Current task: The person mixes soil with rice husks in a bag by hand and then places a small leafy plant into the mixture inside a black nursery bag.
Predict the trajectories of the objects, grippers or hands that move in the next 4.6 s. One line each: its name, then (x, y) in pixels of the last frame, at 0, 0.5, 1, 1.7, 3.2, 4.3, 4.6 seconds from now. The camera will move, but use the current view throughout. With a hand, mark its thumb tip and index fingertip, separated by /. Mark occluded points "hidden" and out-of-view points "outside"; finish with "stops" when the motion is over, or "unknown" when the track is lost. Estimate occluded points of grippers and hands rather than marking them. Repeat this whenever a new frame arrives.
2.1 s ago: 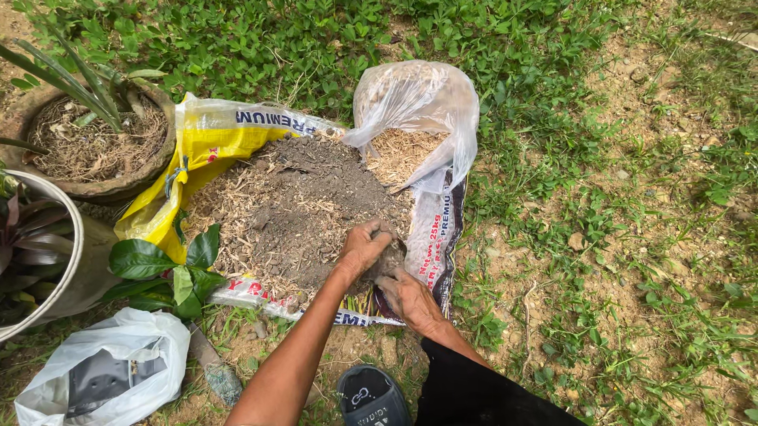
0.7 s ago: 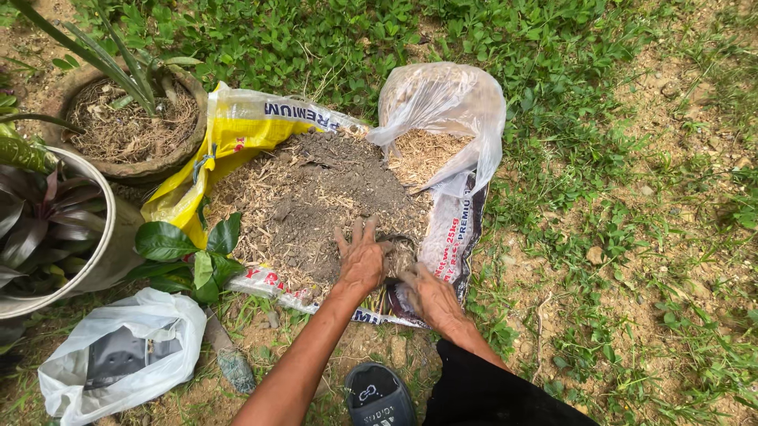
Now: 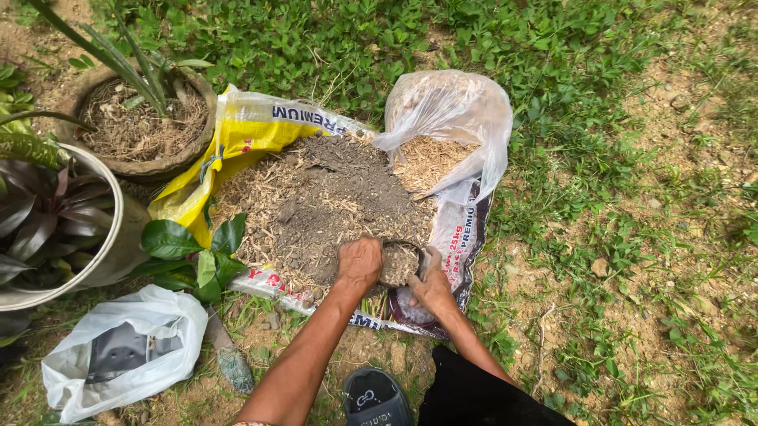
green leafy plant cutting: (199, 252) (199, 252) (199, 252) (197, 257) (183, 262) (209, 220) (211, 229)
left hand: (378, 247)/(373, 257) (373, 257)/(368, 259) (281, 269)/(283, 233) (191, 291)/(188, 276) (184, 290)/(178, 281) (221, 285)/(222, 275) (214, 286)/(208, 266)
right hand: (408, 279)/(433, 246) (413, 281)/(429, 243) (327, 251)/(299, 230) (228, 212)/(203, 225) (241, 272)/(245, 261) (241, 266)/(249, 268) (233, 273)/(238, 276)

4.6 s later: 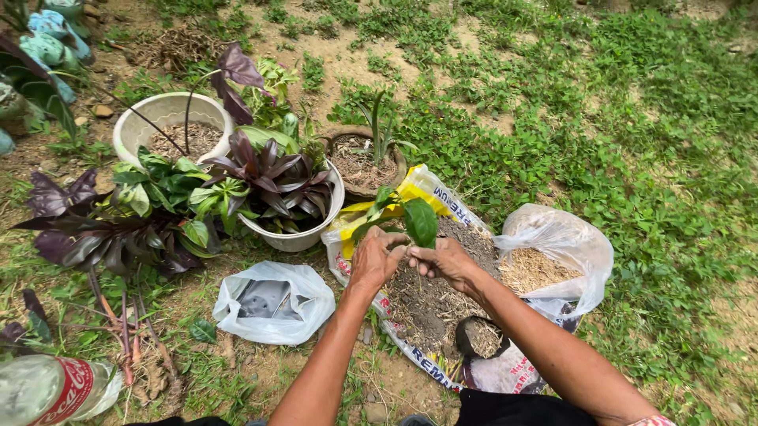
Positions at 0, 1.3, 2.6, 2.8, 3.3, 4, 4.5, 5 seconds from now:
green leafy plant cutting: (405, 219) (442, 209) (503, 295) (506, 298) (504, 306) stops
left hand: (403, 249)/(402, 237) (400, 285)/(402, 285) (491, 313)/(488, 315) (491, 319)/(488, 314) (489, 323)/(488, 315) (491, 318)/(488, 317) (429, 300)/(435, 275) (443, 304)/(444, 279)
right hand: (412, 249)/(411, 254) (439, 231)/(440, 235) (506, 332)/(506, 323) (506, 330)/(508, 322) (504, 336)/(505, 326) (497, 345)/(501, 344) (493, 345)/(502, 355) (501, 344)/(503, 335)

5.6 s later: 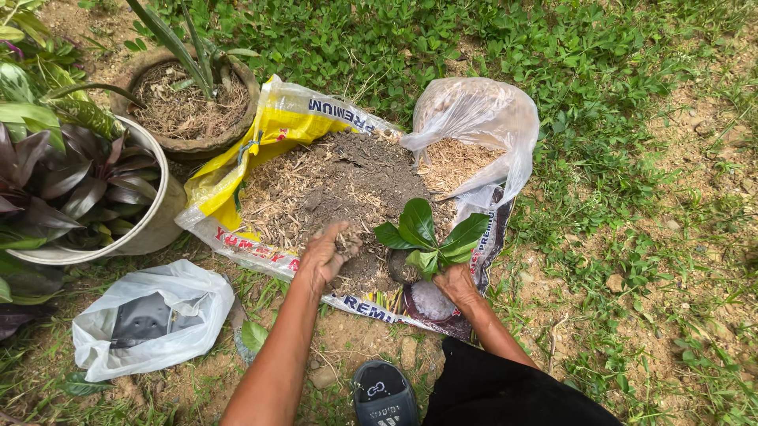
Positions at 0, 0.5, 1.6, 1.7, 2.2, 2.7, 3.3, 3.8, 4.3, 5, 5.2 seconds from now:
black nursery bag: (406, 265) (411, 267) (414, 266) (415, 263) (411, 267) (414, 267) (407, 270) (410, 259) (421, 246) (423, 253) (422, 255)
green leafy plant cutting: (431, 239) (432, 234) (431, 239) (430, 235) (420, 239) (424, 242) (413, 248) (412, 242) (424, 241) stops
left hand: (345, 219)/(349, 223) (399, 244)/(397, 239) (413, 289)/(405, 289) (409, 293)/(402, 290) (391, 276)/(396, 256) (343, 238)/(349, 229) (360, 228)/(358, 197) (344, 188)/(347, 196) (434, 160)/(434, 167) (451, 228)/(448, 237) (426, 233)/(422, 238)
right hand: (447, 268)/(446, 268) (432, 269)/(432, 259) (437, 264)/(435, 260) (436, 264)/(435, 261) (431, 272)/(427, 250) (438, 269)/(437, 270) (432, 280)/(436, 287) (429, 264)/(426, 256) (434, 262)/(426, 243) (445, 262)/(438, 259) (441, 270)/(446, 262)

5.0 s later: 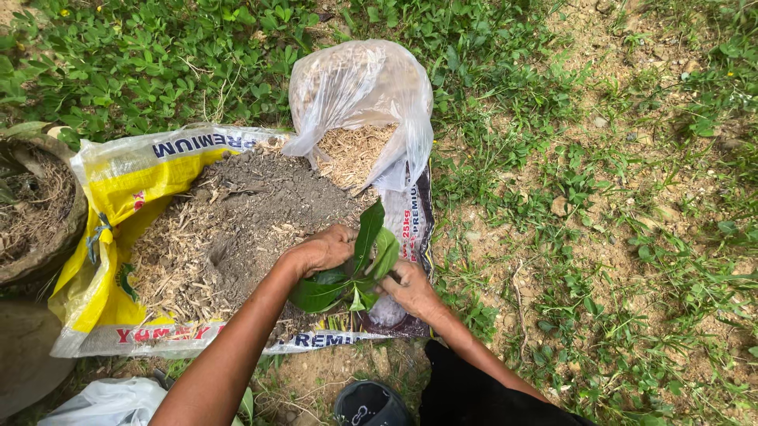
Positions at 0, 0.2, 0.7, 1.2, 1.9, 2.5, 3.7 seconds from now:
left hand: (370, 246)/(373, 253) (348, 257)/(348, 262) (283, 309)/(285, 314) (323, 295)/(326, 290) (337, 283)/(332, 288) (334, 288)/(330, 286) (335, 293)/(317, 286)
right hand: (379, 280)/(371, 278) (379, 289)/(382, 276) (385, 301)/(380, 290) (372, 284)/(379, 282) (373, 276)/(364, 262) (373, 282)/(366, 266) (371, 276)/(352, 257)

